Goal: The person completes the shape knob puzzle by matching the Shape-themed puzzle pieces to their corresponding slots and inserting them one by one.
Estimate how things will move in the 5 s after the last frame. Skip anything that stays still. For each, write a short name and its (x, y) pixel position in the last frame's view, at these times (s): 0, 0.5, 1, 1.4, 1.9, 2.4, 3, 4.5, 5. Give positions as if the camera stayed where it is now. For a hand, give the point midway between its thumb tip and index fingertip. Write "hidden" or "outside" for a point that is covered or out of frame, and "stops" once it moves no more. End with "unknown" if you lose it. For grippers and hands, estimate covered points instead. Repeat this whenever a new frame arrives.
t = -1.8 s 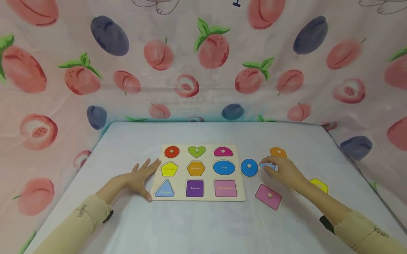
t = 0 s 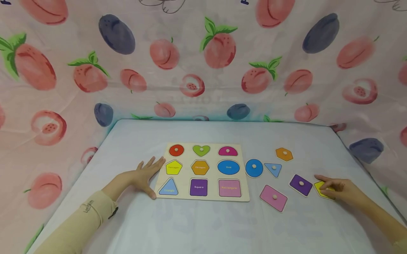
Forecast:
yellow pentagon puzzle piece: (325, 190) (325, 189) (322, 182) (314, 174) (290, 169) (269, 164) (249, 162) (196, 162) (184, 162)
right hand: (319, 189) (322, 188) (317, 181) (310, 174) (288, 168) (267, 164) (246, 162) (194, 162) (183, 162)

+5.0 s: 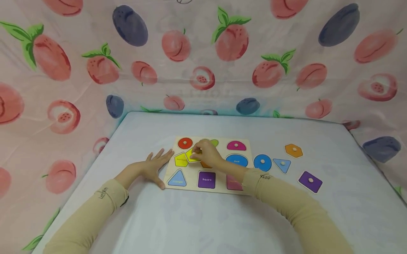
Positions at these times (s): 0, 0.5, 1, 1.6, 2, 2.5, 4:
yellow pentagon puzzle piece: (194, 155) (186, 157) (181, 160) stops
right hand: (193, 155) (185, 156) (180, 159) (180, 160) (182, 158) (185, 159) (221, 155)

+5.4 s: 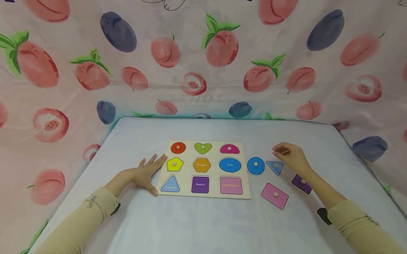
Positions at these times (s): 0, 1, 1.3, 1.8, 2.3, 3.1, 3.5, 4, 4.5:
orange hexagon puzzle piece: (286, 152) (285, 152) (285, 152) (284, 151) (278, 149) (263, 151) (253, 150) (242, 152) (233, 158)
right hand: (274, 151) (286, 150) (287, 151) (286, 149) (280, 147) (266, 148) (255, 148) (244, 151) (233, 156)

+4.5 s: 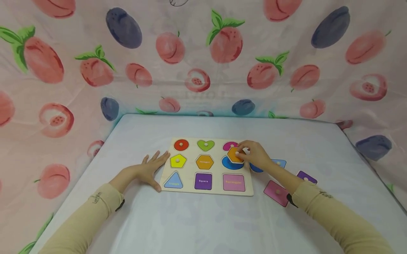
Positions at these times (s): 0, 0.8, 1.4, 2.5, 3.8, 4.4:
orange hexagon puzzle piece: (237, 155) (212, 158) (205, 161) stops
right hand: (237, 153) (213, 157) (205, 160) (204, 160) (219, 160) (244, 160)

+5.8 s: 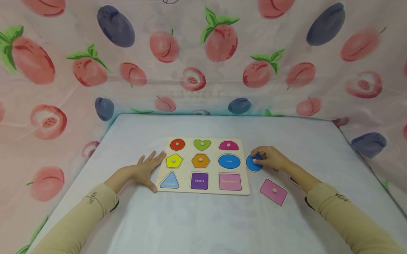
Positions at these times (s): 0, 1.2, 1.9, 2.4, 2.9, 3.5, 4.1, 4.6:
blue oval puzzle piece: (254, 162) (255, 162) (252, 161) (247, 163) (240, 162) (233, 162) (228, 162) (228, 162)
right hand: (253, 160) (255, 161) (253, 159) (249, 162) (241, 161) (234, 161) (228, 161) (229, 162)

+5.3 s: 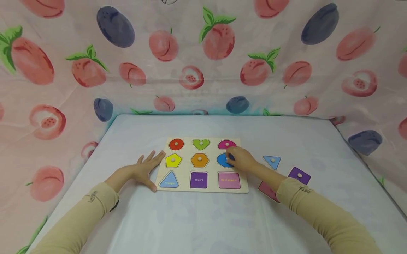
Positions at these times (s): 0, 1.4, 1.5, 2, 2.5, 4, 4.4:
right hand: (228, 160) (245, 157) (248, 157) (258, 155) (268, 158) (273, 160) (269, 160)

